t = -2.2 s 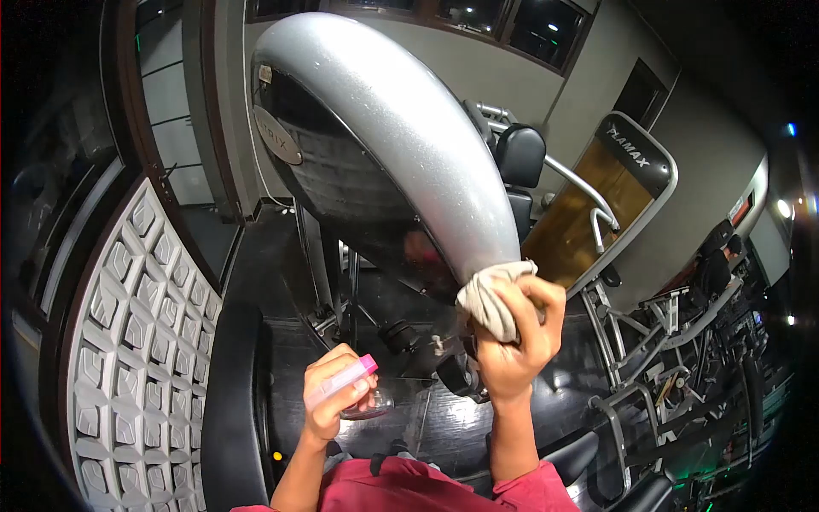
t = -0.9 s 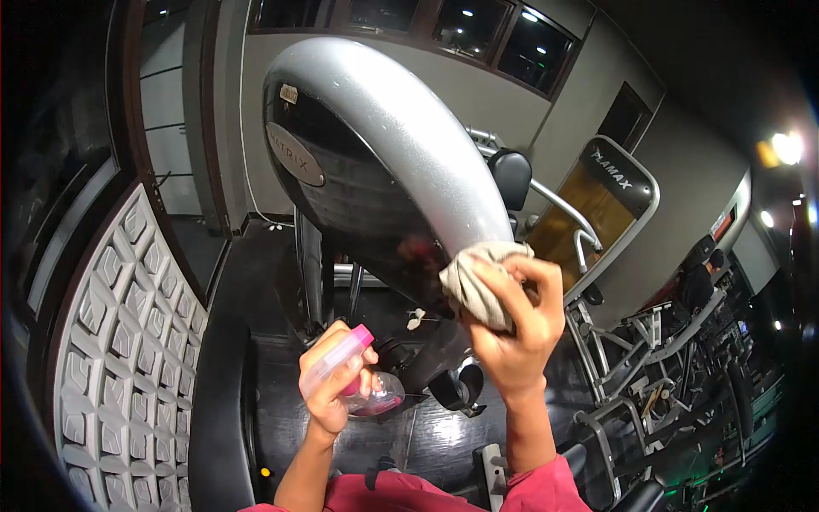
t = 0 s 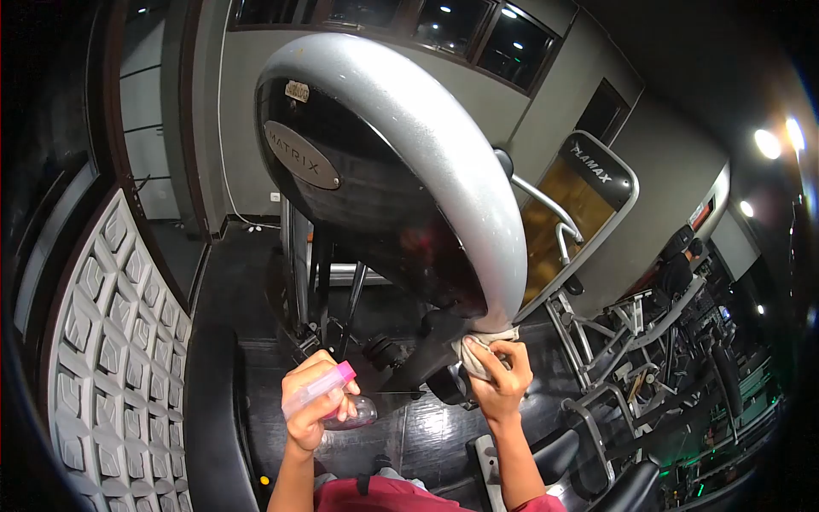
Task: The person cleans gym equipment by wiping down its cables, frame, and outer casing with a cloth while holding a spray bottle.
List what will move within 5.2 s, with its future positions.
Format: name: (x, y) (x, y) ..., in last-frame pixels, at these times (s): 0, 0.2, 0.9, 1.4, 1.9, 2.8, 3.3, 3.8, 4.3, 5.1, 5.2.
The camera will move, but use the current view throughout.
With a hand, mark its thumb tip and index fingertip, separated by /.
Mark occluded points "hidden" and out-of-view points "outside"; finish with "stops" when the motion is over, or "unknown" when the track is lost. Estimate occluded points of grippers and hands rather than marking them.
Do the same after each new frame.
clear spray bottle with pink nozzle: (337, 402) (336, 402) (324, 397) (323, 396) (304, 393) (298, 388) (346, 363) (387, 325) (340, 319) (302, 297) (295, 297)
beige cleaning cloth: (484, 352) (464, 341) (451, 329) (433, 315) (410, 299) (496, 315) (503, 309) (497, 304) (502, 211) (455, 202) (472, 259)
left hand: (334, 386)/(350, 386) (337, 386)/(351, 388) (326, 387)/(341, 387) (327, 386)/(343, 389) (310, 383)/(326, 386) (318, 382)/(325, 378) (363, 340)/(358, 338) (403, 271)/(400, 288) (360, 276)/(362, 283) (309, 258)/(325, 260) (297, 257)/(315, 259)
right hand: (471, 360)/(468, 337) (457, 339)/(462, 319) (467, 336)/(477, 312) (444, 328)/(447, 297) (425, 311)/(415, 270) (500, 308)/(518, 269) (517, 300)/(533, 261) (488, 300)/(525, 254) (500, 211)/(523, 169) (460, 232)/(459, 200) (470, 278)/(473, 259)

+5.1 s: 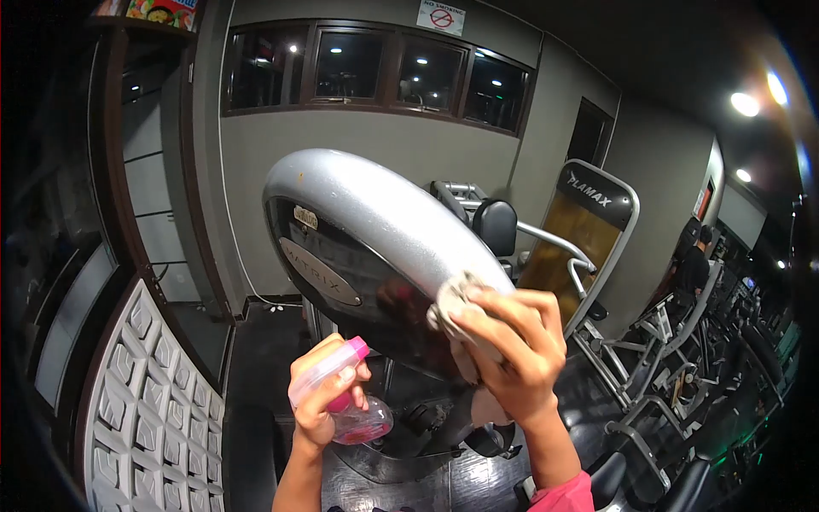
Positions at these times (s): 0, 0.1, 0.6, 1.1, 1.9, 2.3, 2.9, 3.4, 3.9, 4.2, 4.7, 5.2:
clear spray bottle with pink nozzle: (344, 399) (337, 399) (332, 410) (318, 411) (290, 400) (302, 382) (308, 360) (278, 307) (276, 294) (275, 290) (268, 284) (255, 243)
beige cleaning cloth: (461, 307) (484, 347) (448, 341) (421, 355) (453, 393) (384, 383) (433, 398) (363, 354) (381, 349) (421, 355) (401, 318) (375, 271)
left hand: (345, 370)/(358, 364) (335, 369)/(349, 364) (333, 392)/(351, 387) (319, 398)/(341, 398) (294, 391)/(316, 395) (310, 378)/(326, 380) (330, 360)/(340, 353) (293, 314)/(306, 312) (284, 301)/(299, 300) (278, 293)/(296, 298) (274, 274)/(294, 287) (272, 221)/(287, 236)
right hand: (469, 328)/(463, 309) (484, 361)/(483, 349) (462, 368)/(441, 348) (428, 378)/(414, 354) (444, 400)/(438, 389) (397, 390)/(385, 371) (423, 400)/(429, 392) (363, 368)/(363, 342) (379, 364)/(380, 332) (411, 362)/(426, 335) (400, 332)/(402, 291) (376, 296)/(374, 240)

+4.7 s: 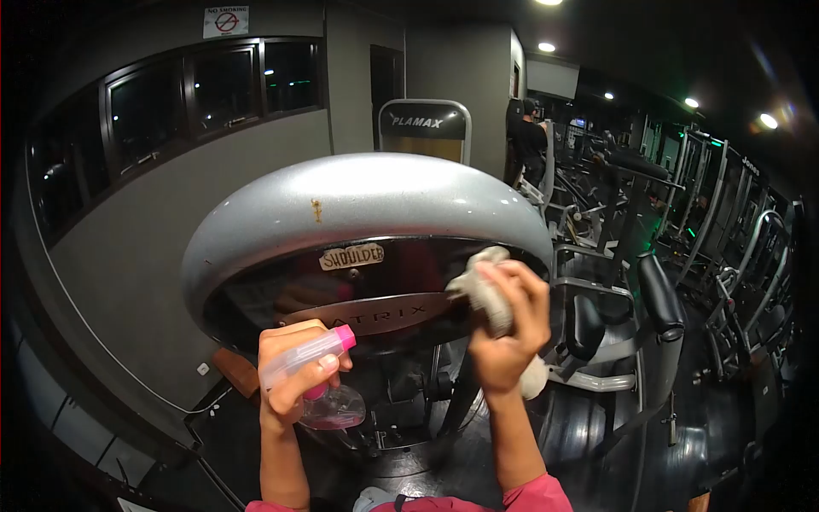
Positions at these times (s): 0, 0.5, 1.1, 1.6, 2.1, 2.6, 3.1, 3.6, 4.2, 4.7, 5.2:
clear spray bottle with pink nozzle: (319, 383) (296, 347) (258, 315) (250, 316) (253, 324) (254, 334) (286, 372) (342, 392) (338, 416) (328, 427) (328, 432)
beige cleaning cloth: (485, 289) (462, 262) (475, 219) (405, 189) (365, 214) (396, 260) (407, 303) (463, 314) (424, 339) (428, 357) (437, 364)
left hand: (328, 364)/(342, 359) (315, 295)/(318, 306) (255, 262)/(285, 273) (253, 264)/(284, 276) (257, 279)/(285, 283) (264, 287)/(289, 296) (303, 335)/(313, 340) (365, 365)/(357, 370) (332, 389)/(352, 386) (327, 413)/(343, 401) (331, 417)/(343, 408)
right hand: (479, 305)/(484, 265) (462, 287)/(459, 231) (474, 233)/(467, 177) (389, 194)/(392, 156) (347, 223)/(353, 175) (393, 274)/(381, 233) (394, 316)/(387, 283) (446, 327)/(453, 304) (433, 359)/(417, 321) (431, 371)/(419, 339) (436, 371)/(429, 345)

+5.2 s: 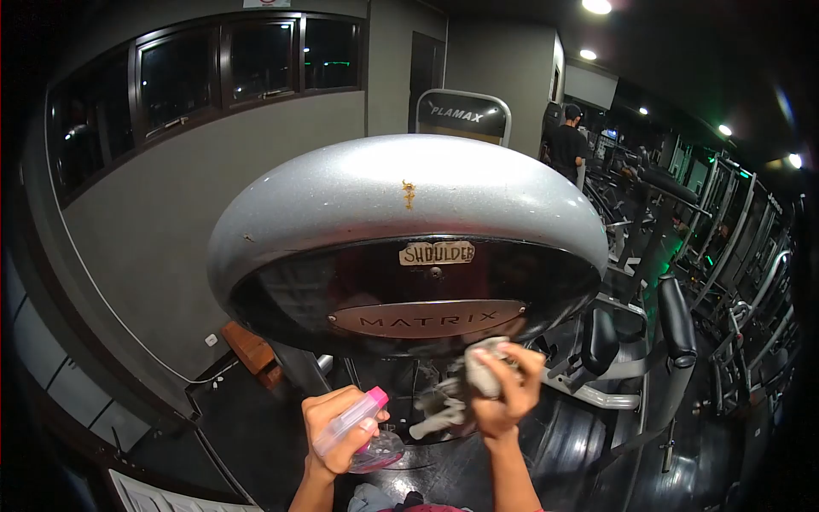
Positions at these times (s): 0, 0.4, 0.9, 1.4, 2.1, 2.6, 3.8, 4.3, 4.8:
clear spray bottle with pink nozzle: (362, 435) (367, 431) (367, 425) (348, 437) (330, 444) (334, 443) (275, 345) (274, 346) (267, 351)
beige cleaning cloth: (481, 370) (440, 378) (500, 385) (408, 378) (444, 374) (463, 362) (432, 328) (366, 323) (373, 269)
left hand: (370, 420)/(380, 409) (373, 416)/(384, 407) (371, 407)/(382, 401) (345, 425)/(360, 414) (327, 431)/(345, 419) (332, 432)/(350, 416) (278, 342)/(309, 322) (289, 338)/(306, 328) (281, 332)/(305, 327)
right hand: (478, 376)/(478, 350) (441, 393)/(431, 364) (481, 388)/(518, 356) (415, 391)/(405, 363) (454, 386)/(448, 350) (469, 377)/(466, 333) (430, 346)/(430, 292) (370, 343)/(358, 291) (385, 291)/(362, 213)

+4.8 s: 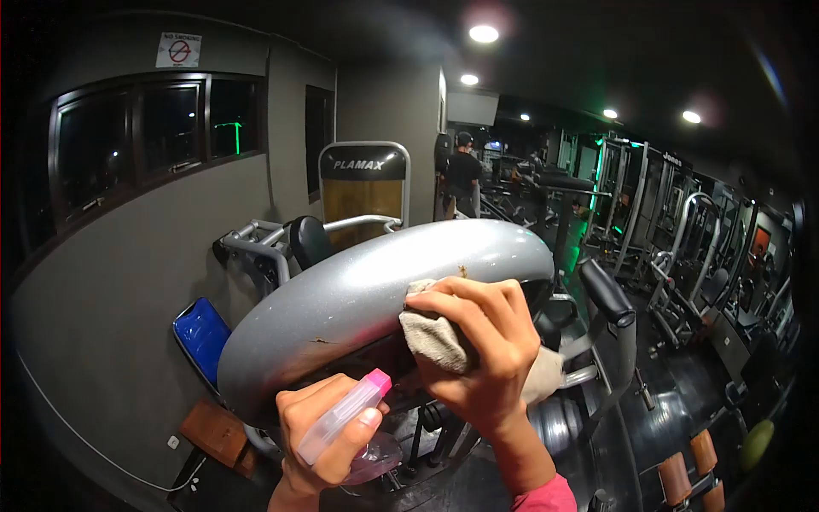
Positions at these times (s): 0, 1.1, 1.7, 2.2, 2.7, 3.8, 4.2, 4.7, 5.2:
clear spray bottle with pink nozzle: (356, 434) (327, 386) (294, 413) (290, 408) (283, 409) (292, 422) (342, 448) stops
beige cleaning cloth: (435, 333) (476, 247) (373, 239) (384, 273) (418, 307) (398, 383) (388, 396) (406, 393) (411, 395)
left hand: (372, 411)/(375, 400) (320, 289)/(349, 316) (256, 337)/(300, 343) (263, 341)/(301, 353) (279, 340)/(313, 353) (284, 388)/(307, 376) (333, 426)/(349, 413) (333, 429)/(350, 412) (335, 433)/(350, 417)
right hand: (437, 347)/(427, 294) (473, 240)/(475, 209) (375, 254)/(378, 220) (409, 284)/(388, 232) (427, 325)/(418, 265) (418, 398)/(405, 366) (409, 402)/(386, 381) (422, 401)/(407, 377) (425, 405)/(418, 383)

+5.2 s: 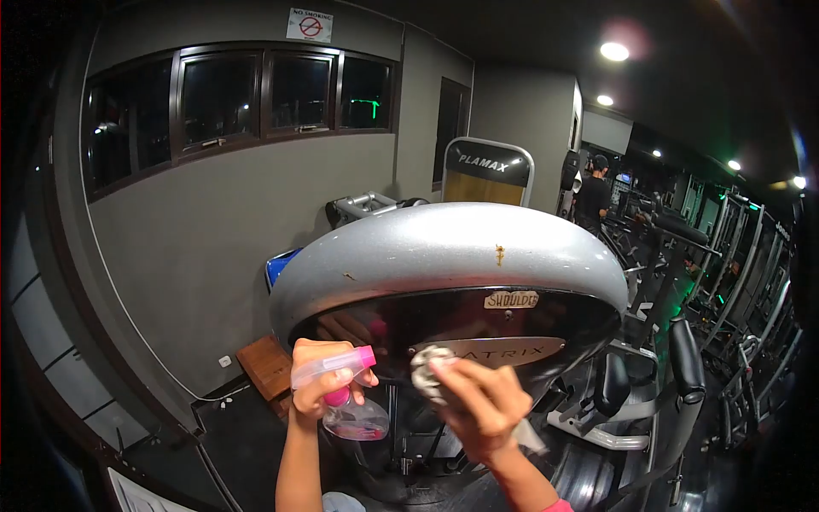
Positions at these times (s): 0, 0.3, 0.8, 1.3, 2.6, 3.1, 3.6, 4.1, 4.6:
clear spray bottle with pink nozzle: (342, 394) (341, 395) (333, 412) (326, 424) (309, 424) (311, 424) (306, 412) (273, 355) (258, 321)
beige cleaning cloth: (433, 374) (475, 391) (459, 400) (440, 408) (433, 396) (436, 389) (433, 367) (438, 342) (414, 326)
left hand: (342, 373)/(368, 371) (345, 383)/(367, 377) (337, 396)/(355, 395) (329, 407)/(351, 408) (307, 408)/(329, 408) (309, 409)/(331, 408) (299, 393)/(324, 392) (272, 338)/(301, 336) (253, 303)/(292, 311)
right hand: (445, 391)/(440, 362) (473, 393)/(486, 369) (462, 403)/(472, 384) (444, 412)/(448, 393) (440, 401)/(435, 383) (442, 400)/(441, 374) (443, 384)/(439, 351) (447, 363)/(442, 319) (421, 344)/(414, 297)

